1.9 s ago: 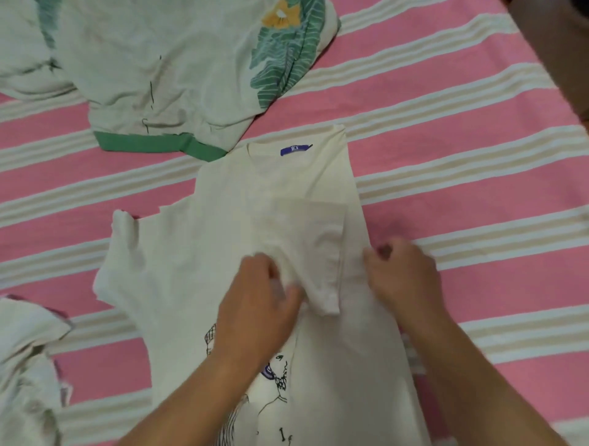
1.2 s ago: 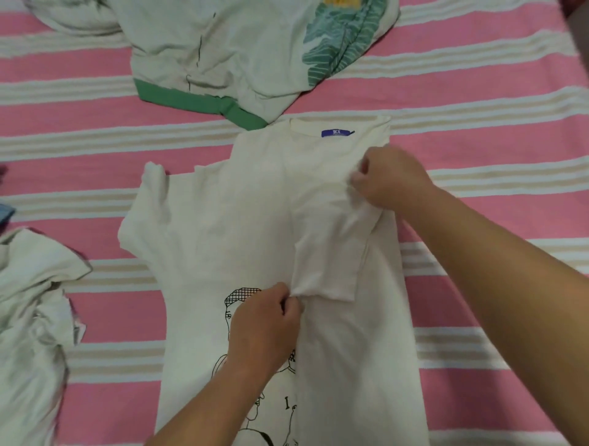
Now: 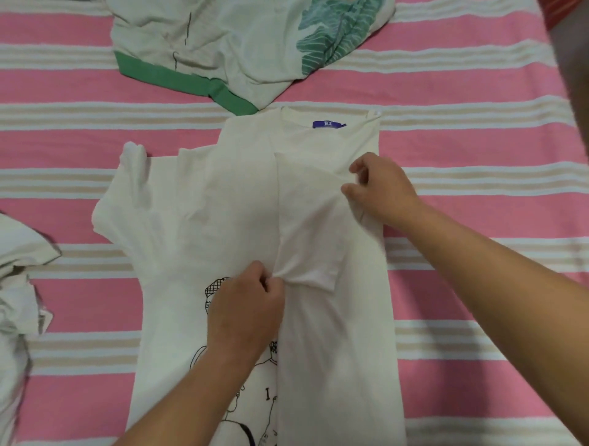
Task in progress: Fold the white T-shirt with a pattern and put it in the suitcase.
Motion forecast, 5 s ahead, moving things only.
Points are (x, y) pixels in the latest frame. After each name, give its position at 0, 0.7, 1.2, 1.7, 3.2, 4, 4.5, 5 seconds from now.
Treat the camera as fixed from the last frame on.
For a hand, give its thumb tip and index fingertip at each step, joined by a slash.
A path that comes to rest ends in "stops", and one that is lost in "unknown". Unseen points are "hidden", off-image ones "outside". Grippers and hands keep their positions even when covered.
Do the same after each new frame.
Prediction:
white T-shirt with printed pattern: (271, 290) (262, 284) (276, 280) (271, 279) (274, 344) (302, 391) (315, 343) (311, 350)
left hand: (267, 277)/(264, 292) (339, 300)/(330, 252) (148, 185)/(128, 198) (52, 234)/(53, 254) outside outside outside outside
right hand: (347, 185)/(353, 175) (266, 189)/(263, 155) (270, 192)/(290, 157) (247, 164)/(269, 125) (203, 228)/(191, 221) (288, 160)/(291, 171) (372, 192)/(373, 179) (371, 186)/(382, 158)

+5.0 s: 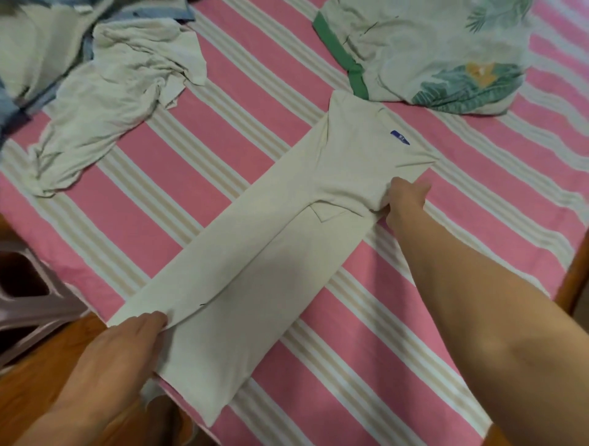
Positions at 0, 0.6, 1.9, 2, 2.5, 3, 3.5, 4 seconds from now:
white T-shirt with printed pattern: (281, 244) (286, 247) (297, 241) (297, 246) (296, 247) (320, 230) (328, 219) (326, 218)
left hand: (155, 353)/(164, 335) (107, 313)/(107, 312) (234, 401)/(228, 392) (210, 367)/(220, 332) (160, 390)/(199, 353) (359, 155)/(370, 149) (386, 131)/(371, 135) (392, 130)/(387, 127)
right hand: (396, 182)/(417, 177) (394, 139)/(409, 110) (418, 218)/(439, 193) (370, 221)/(379, 193) (322, 246)/(336, 226) (444, 196)/(438, 173) (423, 158)/(427, 160) (427, 155)/(430, 155)

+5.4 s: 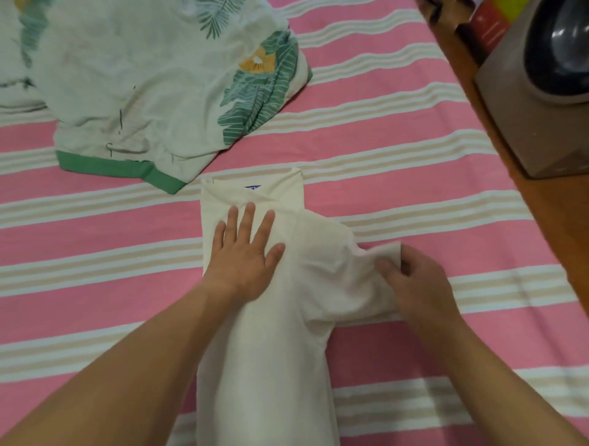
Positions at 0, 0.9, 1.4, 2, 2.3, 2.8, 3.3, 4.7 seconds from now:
white T-shirt with printed pattern: (271, 336) (278, 366) (266, 356) (269, 382) (271, 378) (272, 365) (272, 361) (257, 411)
left hand: (278, 242)/(267, 208) (288, 313)/(276, 274) (396, 373)/(370, 357) (257, 378)/(258, 409) (203, 313)/(185, 322) (198, 294)/(199, 304) (200, 280)/(202, 295) (186, 340)/(186, 329)
right hand: (382, 258)/(374, 257) (388, 323)/(389, 322) (383, 255)/(395, 258) (266, 228)/(265, 233) (286, 233)/(270, 217) (297, 210)/(292, 212) (308, 213)/(297, 212) (319, 326)/(317, 313)

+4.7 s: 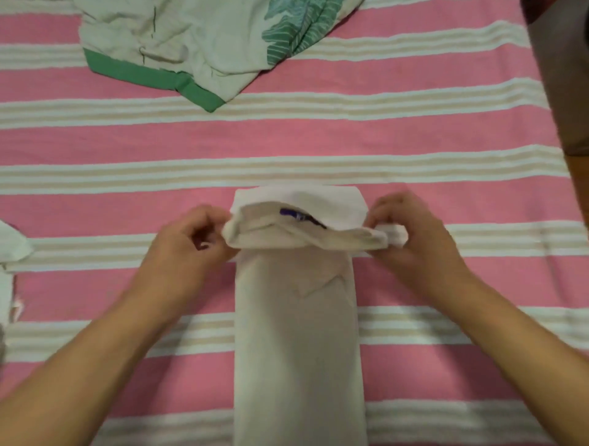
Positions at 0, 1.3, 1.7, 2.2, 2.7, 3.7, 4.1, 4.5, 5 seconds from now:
white T-shirt with printed pattern: (296, 313) (299, 361) outside outside (305, 402) outside outside outside outside
left hand: (240, 243)/(242, 232) outside outside outside outside (318, 438)/(313, 388) (277, 441)/(263, 395) outside outside
right hand: (362, 246)/(366, 232) outside outside (370, 441)/(367, 444) outside (354, 414)/(357, 367) (348, 425)/(362, 375) outside outside

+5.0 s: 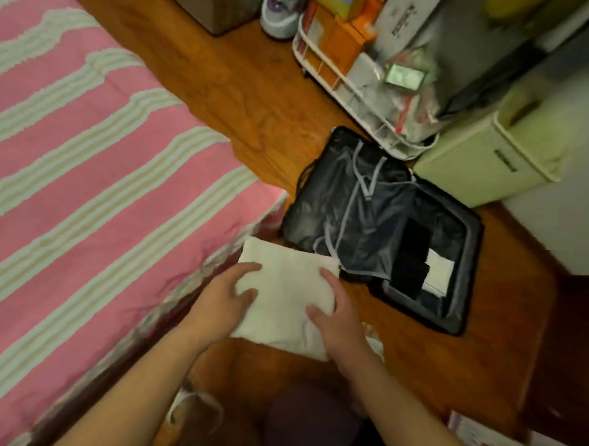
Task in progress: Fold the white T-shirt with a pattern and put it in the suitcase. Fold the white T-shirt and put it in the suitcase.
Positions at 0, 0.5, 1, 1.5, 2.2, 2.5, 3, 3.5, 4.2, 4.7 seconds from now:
white T-shirt with printed pattern: (285, 296) (463, 302) (467, 271) (441, 273) (437, 281) (443, 284) (495, 277) hidden hidden hidden
left hand: (256, 285)/(264, 264) (426, 295)/(436, 287) (458, 254)/(468, 249) (401, 280)/(408, 271) (398, 278)/(401, 268) (407, 274)/(411, 263) (345, 236)/(341, 233) outside outside outside
right hand: (309, 306)/(316, 269) (467, 316)/(467, 300) (454, 281)/(467, 278) (430, 284)/(438, 283) (429, 288)/(438, 289) (438, 283)/(441, 284) (381, 229)/(372, 226) (34, 253)/outside outside outside

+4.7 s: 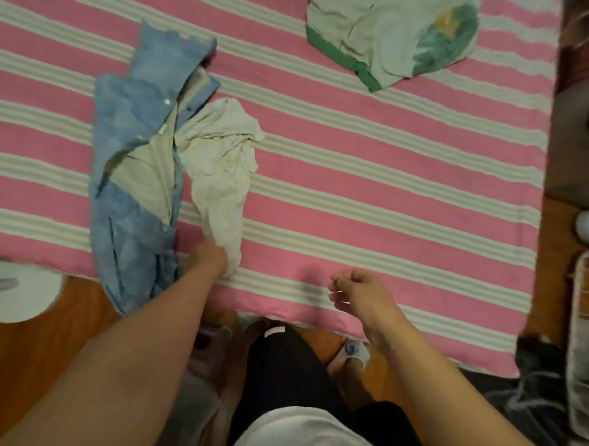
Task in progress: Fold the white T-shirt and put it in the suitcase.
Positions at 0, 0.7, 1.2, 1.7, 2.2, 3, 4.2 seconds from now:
white T-shirt with small black text: (219, 175) (561, 364) outside outside outside outside outside
right hand: (343, 285)/(333, 286) outside unknown

